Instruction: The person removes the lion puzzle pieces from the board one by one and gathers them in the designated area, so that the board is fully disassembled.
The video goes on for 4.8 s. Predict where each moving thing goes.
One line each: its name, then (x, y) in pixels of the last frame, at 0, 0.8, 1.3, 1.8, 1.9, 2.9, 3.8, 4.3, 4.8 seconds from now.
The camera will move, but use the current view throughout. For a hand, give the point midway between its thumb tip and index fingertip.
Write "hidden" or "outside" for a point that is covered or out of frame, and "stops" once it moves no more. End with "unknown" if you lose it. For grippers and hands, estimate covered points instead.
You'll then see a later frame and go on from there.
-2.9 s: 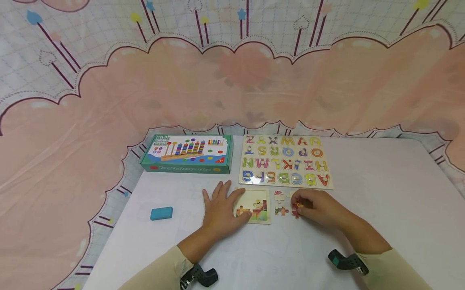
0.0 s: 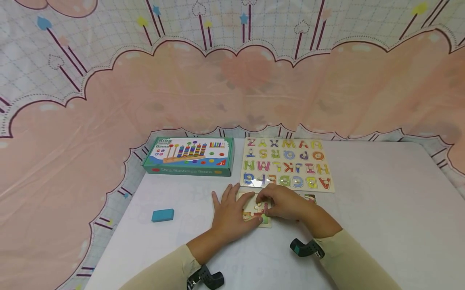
cream, yellow and brown puzzle piece: (262, 207) (262, 205) (269, 207) (283, 213) (286, 213) (312, 213) stops
right hand: (256, 209) (257, 203) (266, 206) (278, 212) (281, 212) (305, 212) (303, 206) (280, 204) (257, 208)

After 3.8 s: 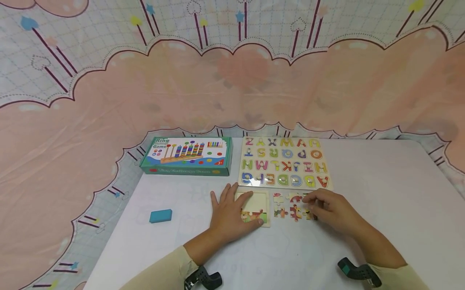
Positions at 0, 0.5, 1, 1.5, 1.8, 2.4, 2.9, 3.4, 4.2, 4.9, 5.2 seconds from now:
orange and green corner puzzle piece: hidden (241, 215) (241, 215) (241, 215) (241, 216) (241, 215) (242, 216) (241, 216) (246, 214) (258, 218) (269, 221)
left hand: (252, 205) (248, 206) (238, 208) stops
right hand: (301, 205) (278, 204) (255, 207) (239, 208) (238, 211) (239, 211) (240, 212) (236, 213) (240, 209) (254, 215) (266, 217)

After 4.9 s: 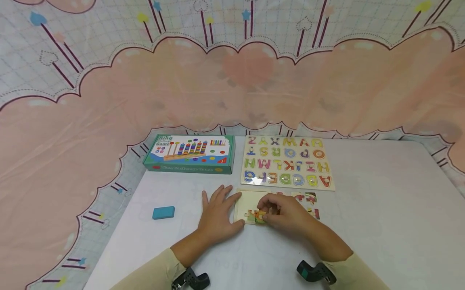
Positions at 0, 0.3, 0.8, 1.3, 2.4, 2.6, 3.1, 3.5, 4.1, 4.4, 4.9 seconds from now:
orange and green corner puzzle piece: (260, 217) (271, 220) (283, 226) (282, 227) stops
left hand: (238, 206) (238, 206) (238, 206) (238, 206) (241, 207) (244, 207) stops
right hand: (256, 213) (267, 216) (278, 222) (277, 222) (269, 214) (263, 213) (251, 214) stops

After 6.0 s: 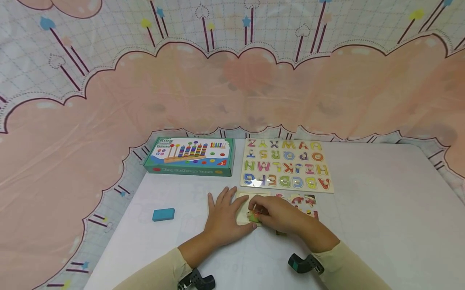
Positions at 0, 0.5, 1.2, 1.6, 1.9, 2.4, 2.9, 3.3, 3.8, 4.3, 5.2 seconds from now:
green and orange edge puzzle piece: (254, 217) (262, 218) (278, 221) (288, 224) (295, 227) (297, 232) stops
right hand: (248, 213) (256, 216) (273, 219) (282, 220) (289, 224) (289, 229) (290, 228) (285, 224) (273, 218) (259, 214) (258, 218)

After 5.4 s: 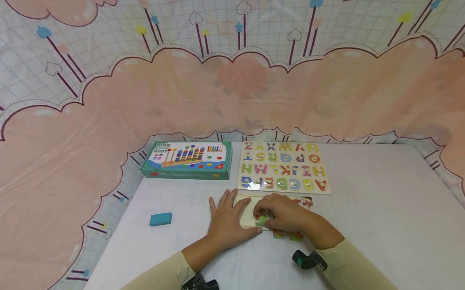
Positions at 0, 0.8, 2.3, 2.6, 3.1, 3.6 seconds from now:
green corner puzzle piece: (262, 220) (262, 219) (290, 228) (302, 230) (310, 233) (312, 236)
right hand: (254, 221) (254, 218) (282, 225) (291, 227) (302, 232) (304, 234)

